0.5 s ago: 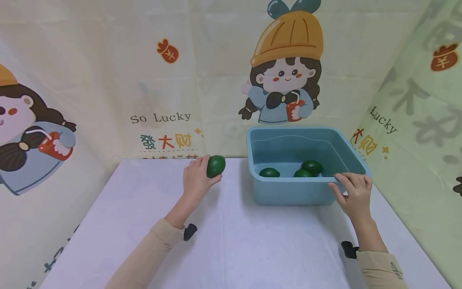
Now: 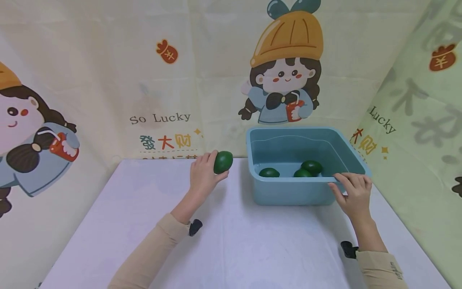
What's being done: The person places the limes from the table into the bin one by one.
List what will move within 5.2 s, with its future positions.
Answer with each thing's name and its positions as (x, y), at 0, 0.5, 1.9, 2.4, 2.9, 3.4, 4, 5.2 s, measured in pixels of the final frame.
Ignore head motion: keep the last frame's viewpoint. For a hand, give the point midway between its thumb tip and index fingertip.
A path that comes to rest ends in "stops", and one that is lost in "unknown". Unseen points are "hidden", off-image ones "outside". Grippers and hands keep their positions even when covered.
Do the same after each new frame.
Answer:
green lime: (222, 162) (227, 156) (251, 149) (262, 147) (270, 148) (275, 145) (281, 145) (291, 147)
left hand: (222, 163) (227, 157) (251, 149) (263, 147) (271, 148) (277, 146) (283, 147) (293, 148)

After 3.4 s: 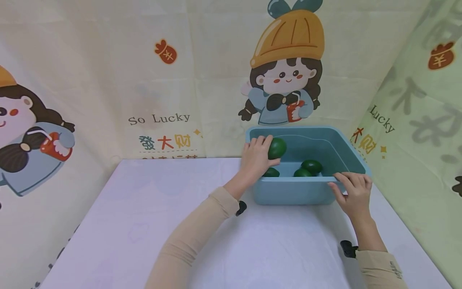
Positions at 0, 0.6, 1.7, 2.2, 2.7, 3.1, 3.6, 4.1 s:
green lime: (276, 149) (283, 148) (292, 149) (294, 149) (293, 150) (294, 152) (286, 177) (286, 177)
left hand: (278, 148) (284, 149) (294, 149) stops

